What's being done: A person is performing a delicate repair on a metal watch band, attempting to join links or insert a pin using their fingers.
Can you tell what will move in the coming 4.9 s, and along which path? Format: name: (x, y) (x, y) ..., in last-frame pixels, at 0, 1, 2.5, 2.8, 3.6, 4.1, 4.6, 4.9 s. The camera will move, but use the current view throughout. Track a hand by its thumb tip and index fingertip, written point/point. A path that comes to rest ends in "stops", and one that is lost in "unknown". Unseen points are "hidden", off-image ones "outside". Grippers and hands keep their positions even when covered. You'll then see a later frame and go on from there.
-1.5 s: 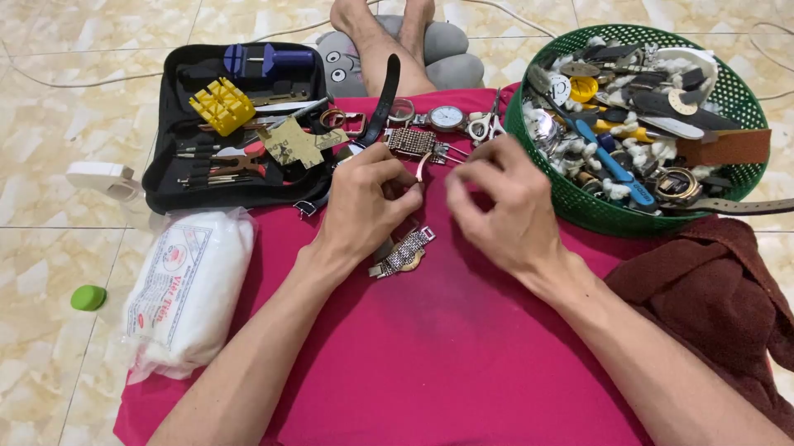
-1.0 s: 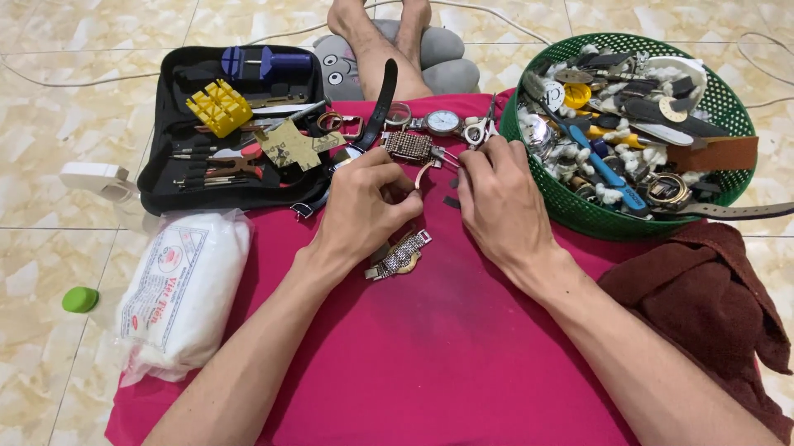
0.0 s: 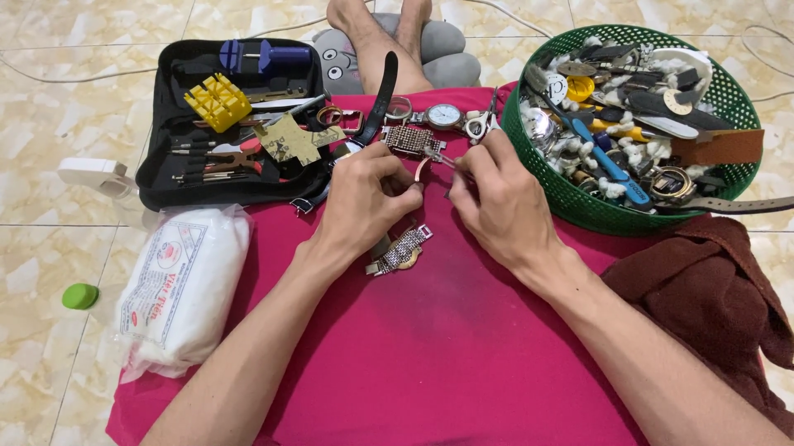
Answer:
metal tweezers: (452, 164) (446, 170) (450, 166) (454, 159) (447, 164) (451, 158) (458, 138) (460, 140)

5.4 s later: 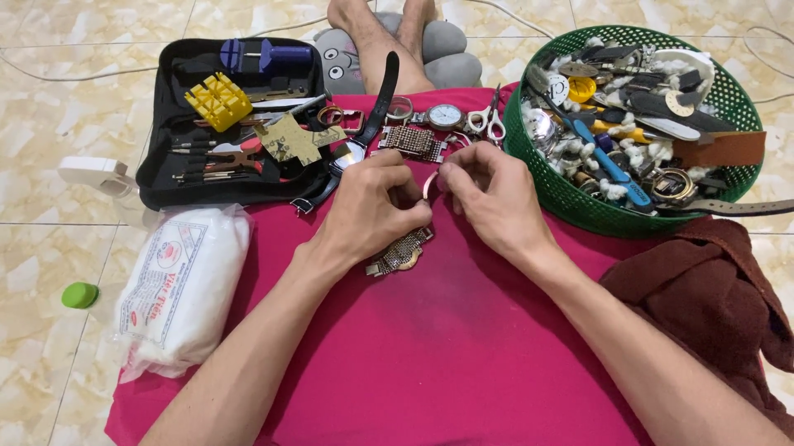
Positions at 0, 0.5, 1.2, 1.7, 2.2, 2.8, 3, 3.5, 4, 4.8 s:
right hand: (448, 172)/(440, 174) (448, 172)/(444, 177) (447, 169)/(447, 181) stops

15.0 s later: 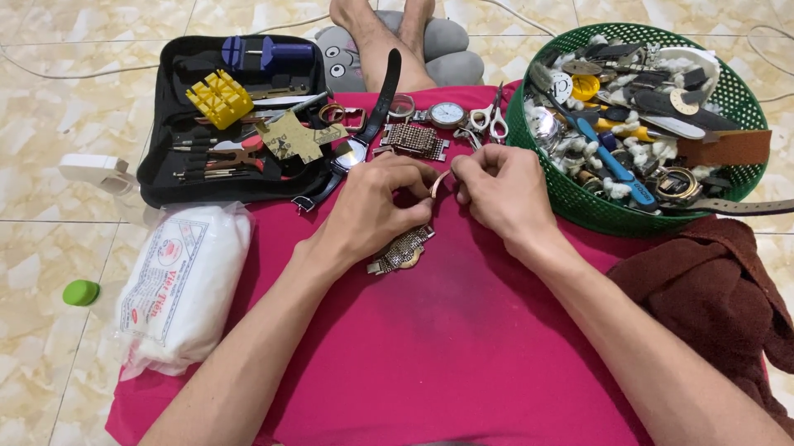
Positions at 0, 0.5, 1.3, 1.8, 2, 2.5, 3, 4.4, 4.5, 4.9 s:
curved rose-gold watch piece: (437, 183) (433, 182) (432, 185) (430, 187) (429, 185) (431, 179) (424, 163) (420, 168) (423, 162) (422, 162)
metal tweezers: (470, 138) (470, 138) (470, 138) (470, 138) (470, 138) (470, 138) (470, 138) (458, 167) (449, 173) (443, 179)
left hand: (433, 203)/(425, 204) (430, 203)/(426, 202) (428, 204)/(426, 201) (426, 204)/(422, 203) (425, 202)/(421, 200) (425, 203)/(421, 201) (422, 185)/(418, 186) stops
right hand: (459, 166)/(457, 186) (452, 166)/(447, 183) (447, 178)/(446, 194) (444, 179)/(441, 193) (439, 177)/(438, 188) (434, 189)/(437, 200) (468, 155)/(460, 155) (467, 176)/(456, 164) (464, 180)/(451, 169) (459, 186)/(447, 174)

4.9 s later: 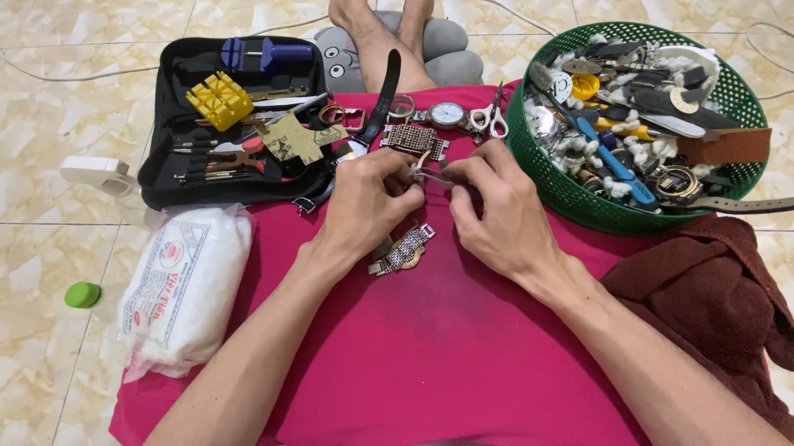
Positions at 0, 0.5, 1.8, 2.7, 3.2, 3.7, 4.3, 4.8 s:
curved rose-gold watch piece: (421, 162) (418, 163) (421, 180) stops
left hand: (419, 188)/(413, 185) (420, 190)/(415, 181) (420, 175)/(427, 159) (425, 182)/(426, 154) (425, 189)/(414, 165) (417, 178)/(420, 169) stops

